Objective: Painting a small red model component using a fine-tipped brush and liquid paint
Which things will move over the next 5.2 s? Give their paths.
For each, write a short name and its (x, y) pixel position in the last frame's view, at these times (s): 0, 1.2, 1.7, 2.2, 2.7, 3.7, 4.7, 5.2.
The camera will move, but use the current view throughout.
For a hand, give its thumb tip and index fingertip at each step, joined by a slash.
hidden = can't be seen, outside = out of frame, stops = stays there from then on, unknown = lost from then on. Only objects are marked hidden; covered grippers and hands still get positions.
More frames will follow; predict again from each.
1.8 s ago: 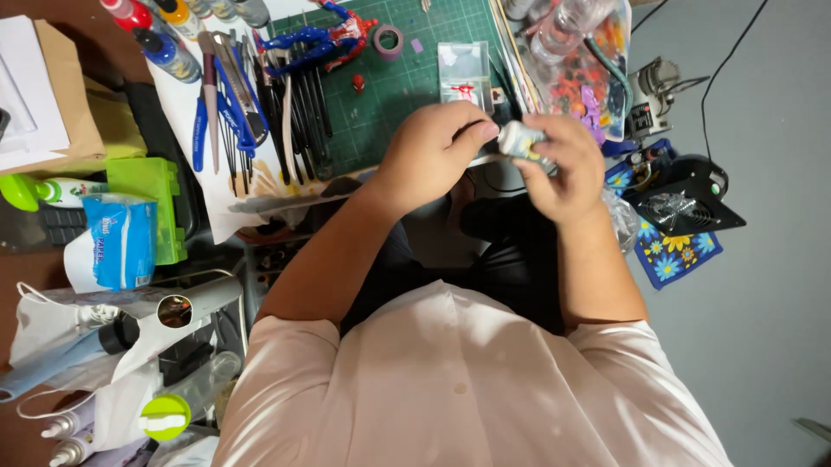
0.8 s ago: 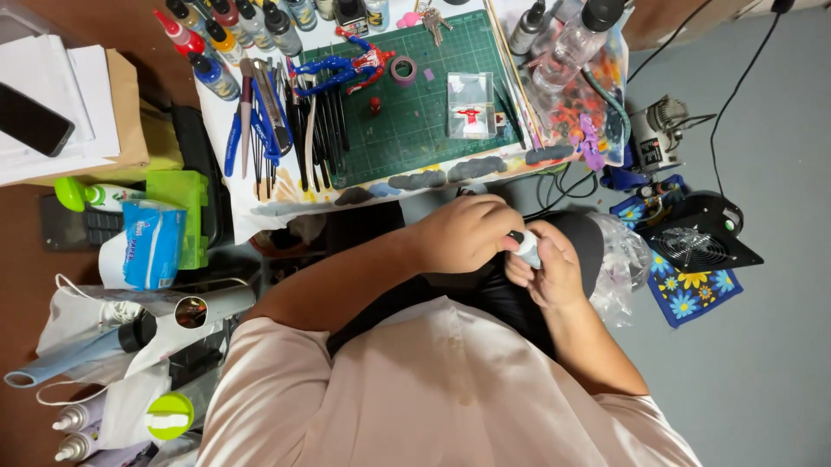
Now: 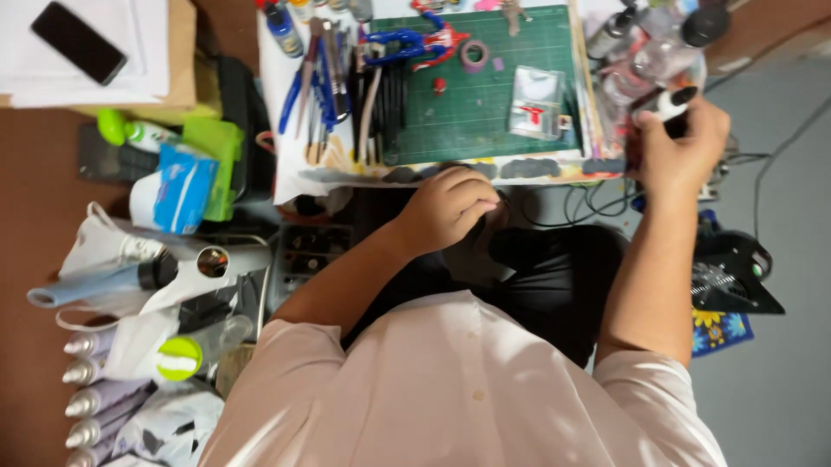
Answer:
black fine-tipped paintbrush: hidden hidden hidden (409, 94) (408, 109) (389, 115) (393, 103) (414, 148)
left hand: (491, 198)/(494, 202) (353, 33)/(346, 27) (393, 82)/(395, 74) (404, 153)/(413, 135) (406, 175)/(409, 138) (391, 182)/(400, 167) (387, 188)/(405, 172) (382, 173)/(396, 153)
right hand: (648, 117)/(667, 105) (508, 207)/(507, 205) (506, 208)/(504, 206) (501, 210)/(503, 205) (495, 218)/(493, 213) (410, 165)/(399, 151) (402, 174)/(394, 154) (407, 177)/(407, 156)

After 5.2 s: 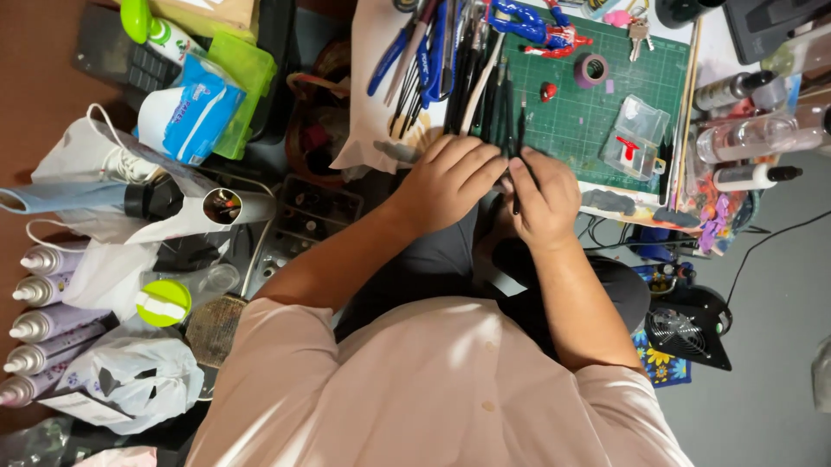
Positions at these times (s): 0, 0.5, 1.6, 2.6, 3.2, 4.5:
black fine-tipped paintbrush: (519, 153) (532, 154) (704, 218) (721, 224) (715, 201) (689, 198)
left hand: (494, 176)/(512, 157) (505, 154)/(520, 135) (533, 166)/(533, 143) (626, 189)/(621, 173) (614, 171)/(620, 167) (610, 163)/(608, 170)
right hand: (503, 182)/(509, 160) (521, 183)/(525, 164) (703, 212)/(685, 192) (697, 200)/(701, 194) (698, 182)/(694, 177) (669, 168)/(663, 167)

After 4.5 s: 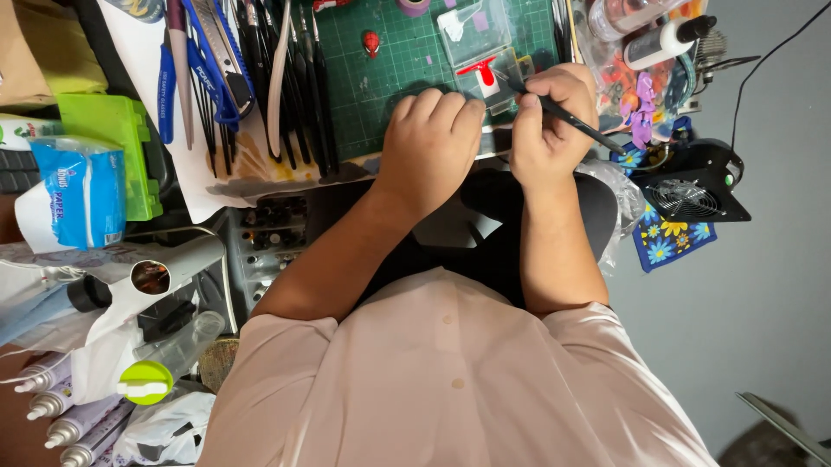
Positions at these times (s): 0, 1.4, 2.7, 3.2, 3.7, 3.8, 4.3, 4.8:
black fine-tipped paintbrush: (571, 119) (569, 118) (597, 113) (591, 111) (580, 117) (585, 111) (583, 116) (577, 119)
right hand: (535, 91)/(530, 90) (530, 88)/(525, 92) (546, 94)/(543, 96) (550, 89)/(544, 89) (534, 90)/(528, 94) (552, 85)/(546, 85) (538, 91)/(531, 94) (537, 86)/(530, 89)

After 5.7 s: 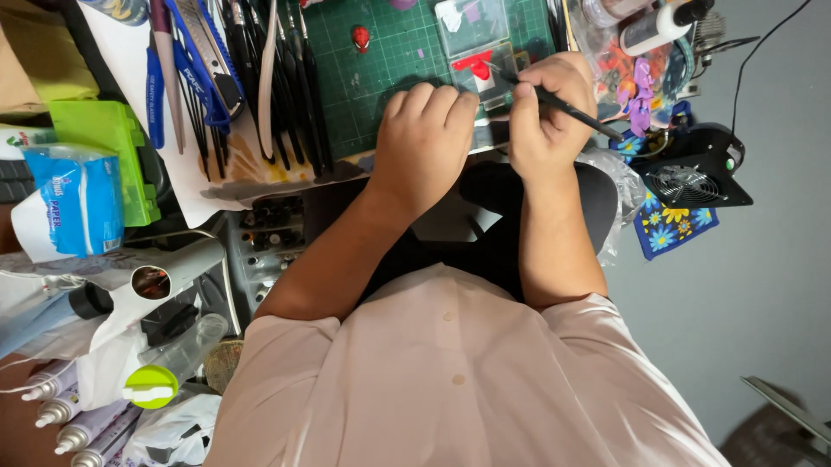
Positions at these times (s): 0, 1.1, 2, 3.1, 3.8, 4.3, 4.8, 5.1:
black fine-tipped paintbrush: (569, 110) (583, 105) (591, 107) (572, 112) (581, 105) (573, 101) stops
right hand: (530, 80)/(522, 83) (543, 74)/(537, 78) (542, 87)/(536, 92) (528, 81)/(525, 85) (537, 77)/(532, 80) (542, 87)/(543, 84) stops

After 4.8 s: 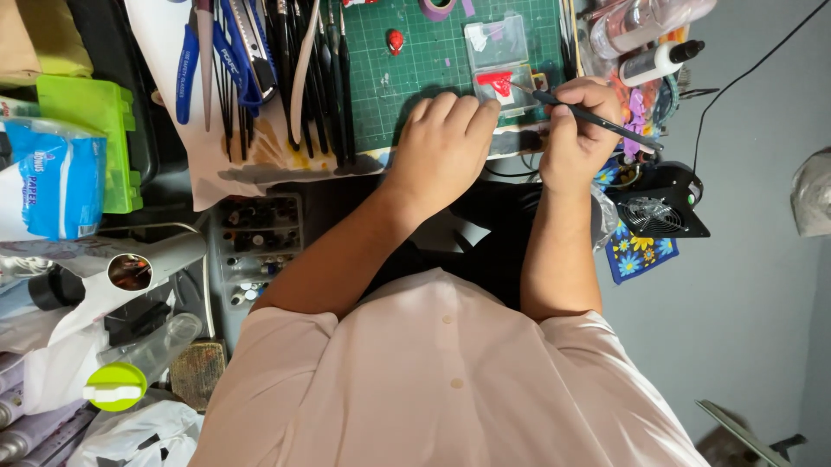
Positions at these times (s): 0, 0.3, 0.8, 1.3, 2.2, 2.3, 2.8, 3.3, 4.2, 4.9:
black fine-tipped paintbrush: (591, 117) (590, 116) (595, 119) (599, 123) (600, 110) (602, 112) (608, 123) (601, 118) (563, 175) (571, 182)
left hand: (490, 114)/(493, 107) (492, 112)/(491, 109) (487, 115)/(486, 121) (485, 118)/(488, 118) (486, 115)/(490, 115) (487, 116)/(491, 112) (489, 120)/(494, 108) (495, 125)/(485, 112) (433, 211)/(444, 214) (469, 193)/(477, 178)
right hand: (564, 105)/(563, 103) (562, 100)/(560, 99) (561, 103)/(560, 103) (561, 103)/(559, 104) (566, 89)/(562, 100) (569, 88)/(565, 101) (600, 114)/(604, 102) (601, 112)/(600, 97) (526, 160)/(531, 156) (541, 176)/(542, 170)

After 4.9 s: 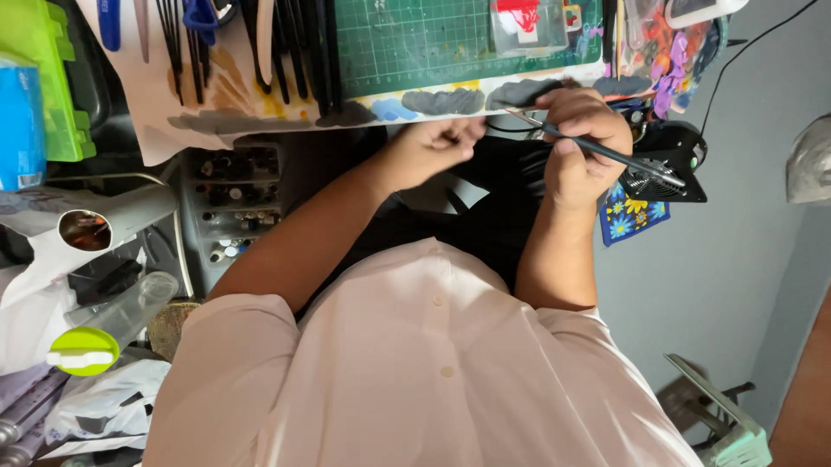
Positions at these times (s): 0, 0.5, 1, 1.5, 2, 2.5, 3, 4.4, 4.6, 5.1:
black fine-tipped paintbrush: (597, 148) (598, 158) (582, 165) (585, 168) (597, 162) (587, 134) (609, 104) (623, 37) (674, 70) (610, 111)
left hand: (470, 152)/(480, 135) (464, 146)/(484, 132) (451, 127)/(468, 120) (461, 136)/(474, 129) (461, 140)/(475, 130) (460, 137)/(472, 121) (462, 139)/(472, 122) (464, 140)/(474, 131) (463, 140)/(470, 139) (460, 129)/(463, 127)
right hand: (563, 139)/(563, 132) (556, 145)/(554, 140) (540, 145)/(536, 142) (541, 144)/(538, 142) (557, 142)/(555, 139) (551, 115)/(553, 115) (554, 87)/(553, 91) (572, 25)/(564, 16) (628, 59)/(635, 51) (551, 94)/(551, 95)

